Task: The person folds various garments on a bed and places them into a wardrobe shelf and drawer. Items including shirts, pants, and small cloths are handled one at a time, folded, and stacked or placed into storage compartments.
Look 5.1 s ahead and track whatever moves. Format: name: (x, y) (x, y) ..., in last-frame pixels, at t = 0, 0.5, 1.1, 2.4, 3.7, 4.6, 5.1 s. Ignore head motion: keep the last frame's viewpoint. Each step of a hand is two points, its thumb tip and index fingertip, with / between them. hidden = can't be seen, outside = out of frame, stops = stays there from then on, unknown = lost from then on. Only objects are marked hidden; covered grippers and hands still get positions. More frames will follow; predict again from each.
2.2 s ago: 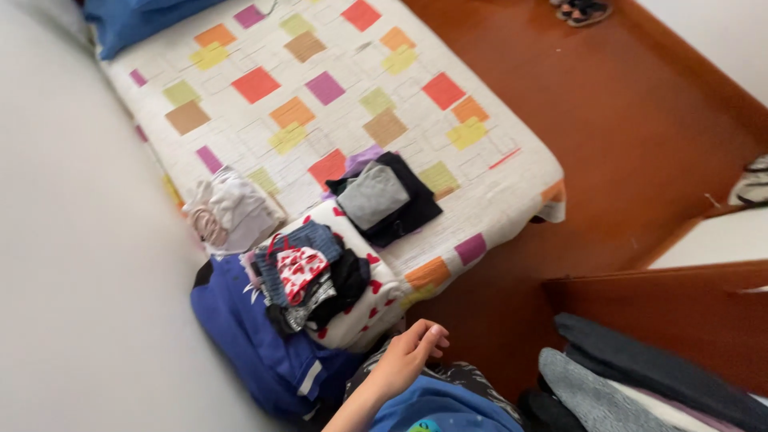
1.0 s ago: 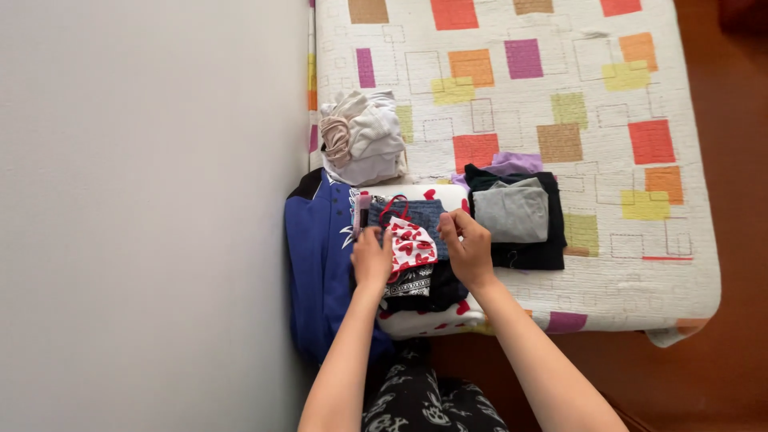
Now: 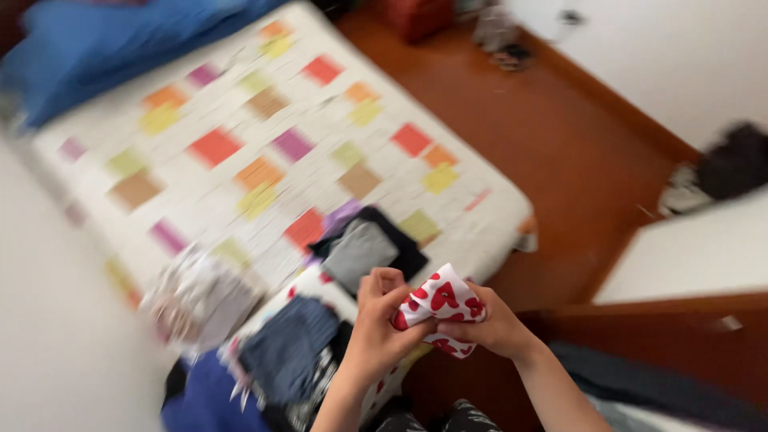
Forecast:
white garment with red hearts: (443, 307) outside outside outside hidden hidden hidden
blue knitted garment: (288, 346) (288, 346) (288, 346) (288, 346) (288, 346) (289, 338) (335, 313)
left hand: (435, 320)/(421, 317) outside outside outside (299, 397)/(293, 388) (271, 364)/(269, 374) (366, 335)/(360, 339)
right hand: (440, 330)/(433, 310) outside outside outside (363, 350)/(360, 368) (317, 348)/(313, 345) (365, 312)/(356, 328)

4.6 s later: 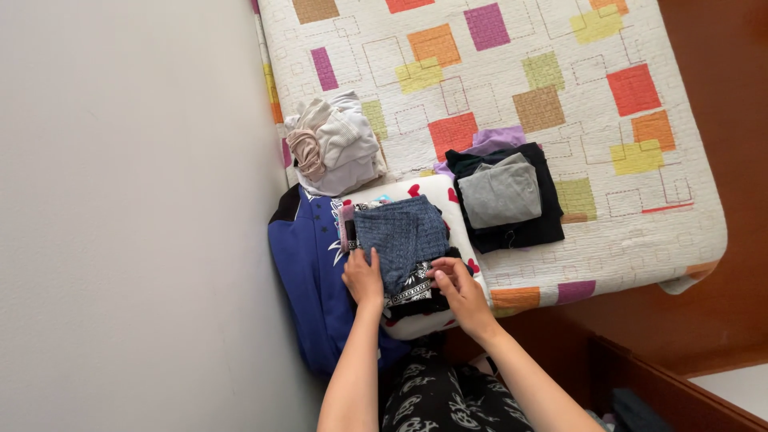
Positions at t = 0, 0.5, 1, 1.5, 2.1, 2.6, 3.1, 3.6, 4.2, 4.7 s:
blue knitted garment: (400, 238) (476, 251) (675, 362) outside outside outside outside hidden hidden hidden
left hand: (373, 251)/(367, 258) (506, 298)/(499, 299) (675, 392)/(643, 389) outside outside outside unknown
right hand: (438, 273)/(433, 266) (501, 267)/(481, 276) (654, 402)/(663, 335) outside outside outside outside unknown

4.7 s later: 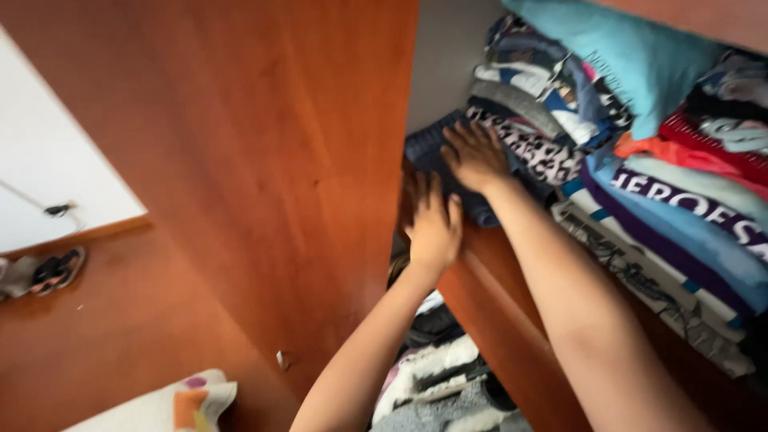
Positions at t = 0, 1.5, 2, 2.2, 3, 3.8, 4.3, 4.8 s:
blue knitted garment: (454, 166) hidden hidden hidden hidden (466, 196) stops
black and white patterned garment: hidden outside outside outside outside outside (516, 247) (471, 142)
left hand: (455, 195)/(437, 173) outside outside outside unknown
right hand: (442, 148)/(446, 131) outside outside outside outside outside (531, 185)/(549, 174) (503, 118)/(496, 101)

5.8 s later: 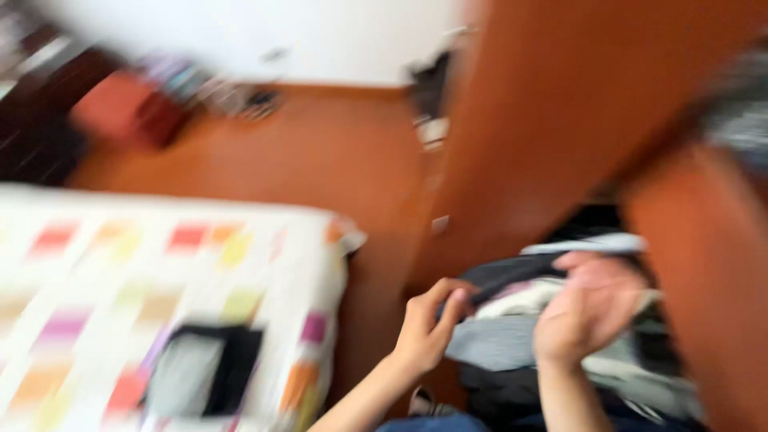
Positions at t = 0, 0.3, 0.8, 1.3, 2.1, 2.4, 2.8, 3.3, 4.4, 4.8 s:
left hand: (464, 297)/(480, 300) outside/(250, 421) outside outside outside outside outside outside outside outside
right hand: (581, 286)/(591, 285) (265, 386)/(267, 380) outside outside outside outside outside outside outside outside

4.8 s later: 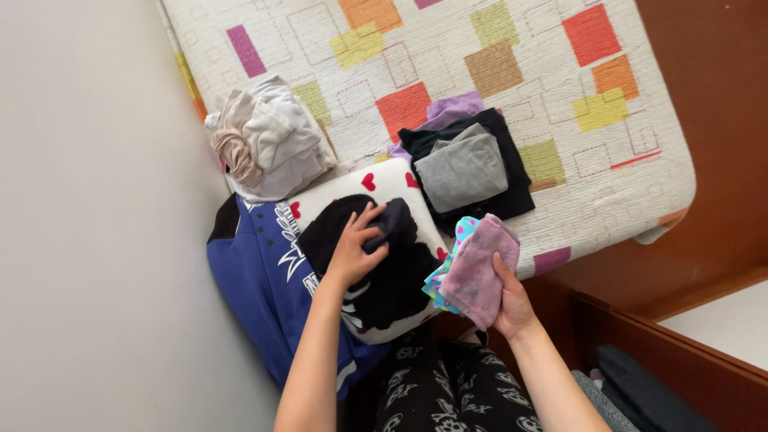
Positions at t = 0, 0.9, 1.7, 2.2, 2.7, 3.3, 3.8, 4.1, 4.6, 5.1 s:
pink folded cloth: (480, 271) outside outside hidden hidden hidden hidden hidden hidden hidden
turquoise polka-dot cloth: (446, 271) outside hidden hidden hidden hidden hidden hidden hidden hidden
dark garment with white stripe: (384, 234) (724, 372) outside outside hidden hidden hidden hidden hidden hidden
left hand: (389, 247)/(386, 241) outside outside unknown
right hand: (490, 251)/(477, 246) outside outside unknown

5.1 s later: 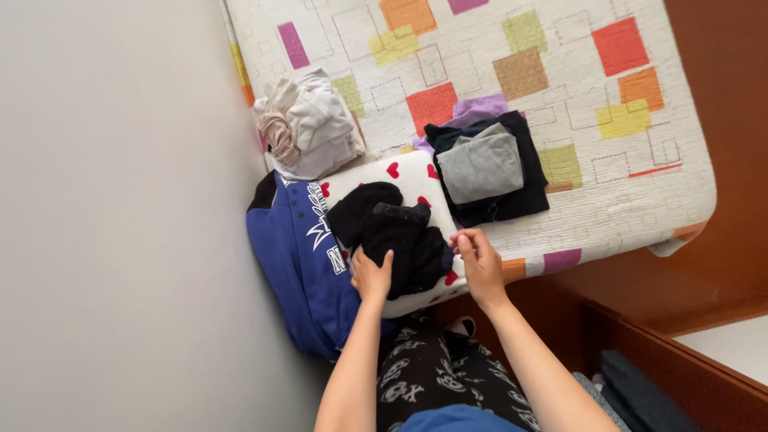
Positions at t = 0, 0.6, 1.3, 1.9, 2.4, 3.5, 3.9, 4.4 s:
black fuzzy socks: (406, 250) (399, 245) (520, 208) outside outside outside outside outside
left hand: (392, 255)/(364, 250) (376, 236)/(371, 240) (483, 252)/(491, 195) outside outside outside outside outside
right hand: (464, 239)/(454, 242) (427, 224)/(433, 216) (500, 264)/(515, 230) outside outside outside outside outside

